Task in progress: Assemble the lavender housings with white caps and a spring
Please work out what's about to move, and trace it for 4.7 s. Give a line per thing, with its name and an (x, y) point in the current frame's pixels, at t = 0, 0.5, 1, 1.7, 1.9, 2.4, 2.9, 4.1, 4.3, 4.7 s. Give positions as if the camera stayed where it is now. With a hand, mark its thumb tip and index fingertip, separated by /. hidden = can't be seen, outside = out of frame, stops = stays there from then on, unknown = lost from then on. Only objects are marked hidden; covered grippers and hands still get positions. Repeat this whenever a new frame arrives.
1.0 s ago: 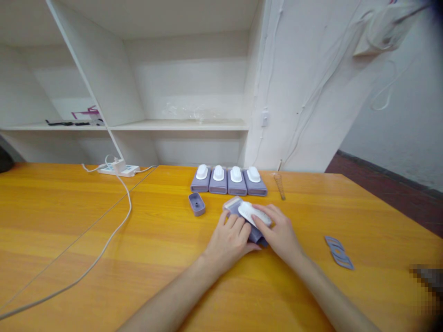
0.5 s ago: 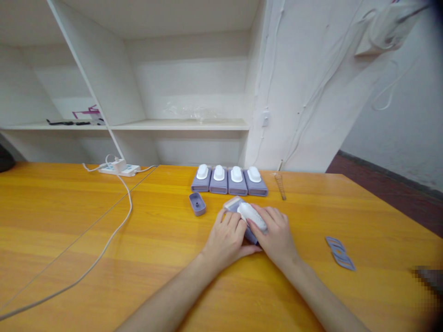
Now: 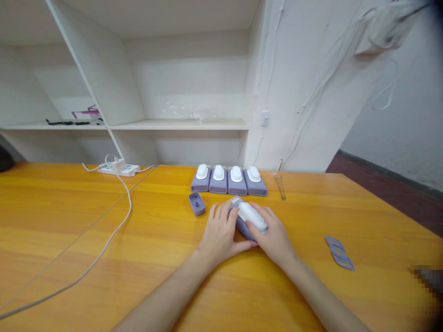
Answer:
lavender housing with white cap: (249, 219) (240, 221) (241, 224) (240, 221) (240, 220) (243, 218) (250, 223) (244, 222) stops
left hand: (258, 245)/(242, 209) (243, 241)/(235, 199) (239, 247)/(234, 200) (241, 240)/(233, 202) (242, 238)/(236, 203) (250, 237)/(239, 209) (258, 257)/(243, 218) (250, 250)/(236, 199) (242, 249)/(234, 200) (242, 242)/(232, 199)
right hand: (251, 220)/(249, 204) (253, 229)/(254, 203) (246, 238)/(251, 203) (246, 233)/(247, 208) (246, 232)/(247, 207) (250, 224)/(249, 205) (249, 231)/(250, 203) (243, 229)/(244, 202) (251, 224)/(246, 204) (249, 238)/(247, 206)

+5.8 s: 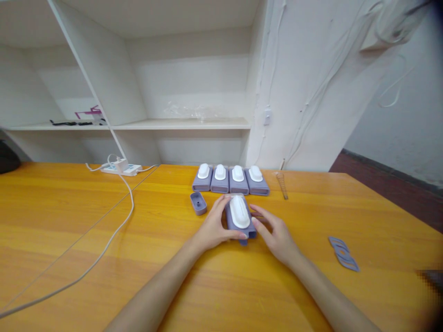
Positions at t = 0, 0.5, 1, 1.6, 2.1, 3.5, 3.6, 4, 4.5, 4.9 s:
lavender housing with white cap: (239, 217) (239, 213) (240, 214) (240, 214) (240, 214) (240, 214) (240, 214) (240, 214) (240, 213) (239, 207)
small hollow lavender holder: (199, 203) (199, 203) (198, 199) (208, 203) (209, 204) (211, 205) (211, 205) (211, 206) (203, 207) (203, 207)
metal coil spring: (282, 185) (282, 185) (282, 185) (282, 185) (281, 185) (305, 195) (314, 193) (282, 195) (276, 203) (275, 202)
flat lavender plate: (343, 254) (343, 254) (343, 254) (343, 254) (343, 254) (343, 254) (344, 254) (290, 215) (288, 213) (286, 211)
left hand: (245, 239)/(235, 198) (238, 222)/(238, 204) (218, 209)/(214, 201) (218, 209)/(218, 205) (222, 210)/(220, 209) (216, 210)/(209, 198) (216, 210)/(209, 198) (216, 209)/(210, 198) (247, 237)/(247, 212) (218, 218)/(234, 201)
right hand: (254, 220)/(249, 206) (248, 229)/(245, 209) (254, 221)/(252, 220) (279, 208)/(280, 204) (275, 209)/(279, 199) (304, 205)/(311, 200) (308, 208)/(315, 203) (286, 209)/(286, 201) (283, 211)/(288, 212) (287, 214)/(289, 214)

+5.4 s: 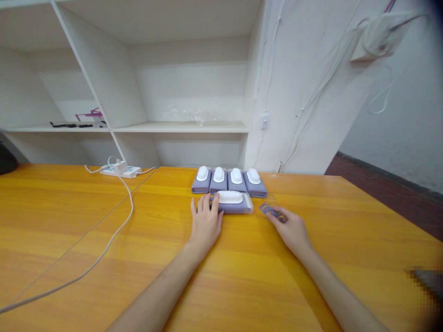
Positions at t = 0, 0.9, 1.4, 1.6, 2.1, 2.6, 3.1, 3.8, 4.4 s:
metal coil spring: (272, 203) (271, 202) (277, 205) (280, 205) (273, 213) (274, 213) (274, 221) (269, 229) (268, 232)
flat lavender plate: (271, 212) (230, 215) (224, 217) (223, 217) (230, 221) (233, 221) (238, 225) (232, 220) (233, 219)
left hand: (221, 211)/(220, 195) (230, 217)/(225, 221) (224, 218)/(220, 220) (223, 212)/(217, 215) (231, 213)/(231, 209) (236, 221)/(240, 216) (243, 226)/(245, 225) (237, 221)/(235, 215) (239, 224)/(230, 200)
right hand: (269, 214)/(268, 210) (268, 215)/(275, 196) unknown

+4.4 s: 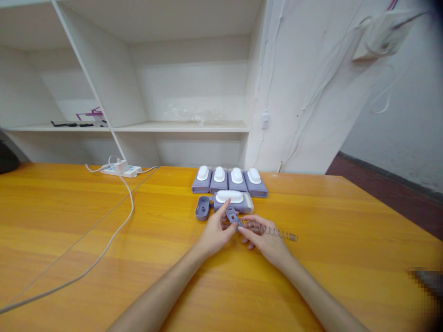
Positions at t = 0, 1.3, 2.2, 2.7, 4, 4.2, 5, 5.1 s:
metal coil spring: (269, 231) (266, 225) (263, 227) (262, 225) (262, 222) (263, 221) (264, 215) (266, 215)
flat lavender plate: (233, 219) (234, 218) (236, 222) (239, 226) (240, 232) (240, 233) (240, 226) (241, 224)
left hand: (240, 224)/(230, 200) (243, 225)/(236, 205) (239, 222)/(238, 206) (242, 225)/(241, 211) (241, 232)/(243, 218) (243, 233)/(245, 219) (244, 225)/(242, 211) (246, 230)/(242, 210)

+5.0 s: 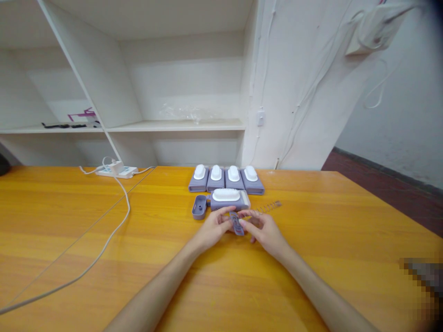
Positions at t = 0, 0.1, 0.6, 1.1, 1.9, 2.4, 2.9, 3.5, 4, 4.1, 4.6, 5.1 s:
metal coil spring: (260, 212) (262, 212) (255, 207) (248, 210) (256, 215) (253, 209) (241, 209) (241, 221) (234, 206) (234, 207) (230, 213) (233, 204)
left hand: (240, 223)/(239, 208) (242, 227)/(239, 208) (246, 235)/(234, 215) (231, 211)/(232, 210) (237, 217)/(229, 217) (233, 214)/(226, 214) (231, 213)/(227, 209) (230, 214)/(227, 208) (230, 215)/(227, 208) (230, 215)/(227, 208) (230, 214)/(226, 208) (220, 208)/(220, 210)
right hand: (241, 222)/(238, 215) (242, 220)/(239, 214) (238, 224)/(238, 212) (240, 224)/(243, 205) (239, 227)/(236, 219) (238, 228)/(237, 213) (239, 225)/(238, 219) (238, 225)/(238, 218) (238, 224)/(237, 219) (238, 224)/(237, 219) (238, 225)/(237, 219) (239, 223)/(240, 216)

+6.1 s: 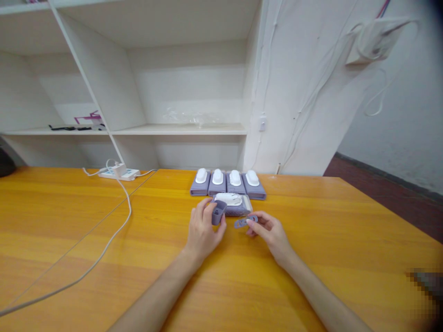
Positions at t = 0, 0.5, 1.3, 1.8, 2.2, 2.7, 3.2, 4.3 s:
small hollow lavender holder: (218, 213) (220, 238) (237, 255) (240, 239) (236, 224) stops
metal coil spring: (235, 211) (242, 214) (254, 214) (261, 216) (271, 216) (265, 220) stops
flat lavender plate: (246, 221) (263, 219) (272, 205) (285, 212) (296, 214) (286, 219) stops
left hand: (220, 217)/(217, 203) (216, 213)/(223, 217) (237, 218)/(238, 229) (246, 234)/(233, 226) (233, 219)/(230, 213) (227, 212)/(231, 208) (229, 215)/(230, 207) (231, 217)/(232, 209)
right hand: (249, 221)/(249, 219) (266, 207)/(259, 209) (247, 223)/(240, 214) (249, 219)/(248, 219) (255, 215)/(255, 215) (243, 223)/(243, 223) stops

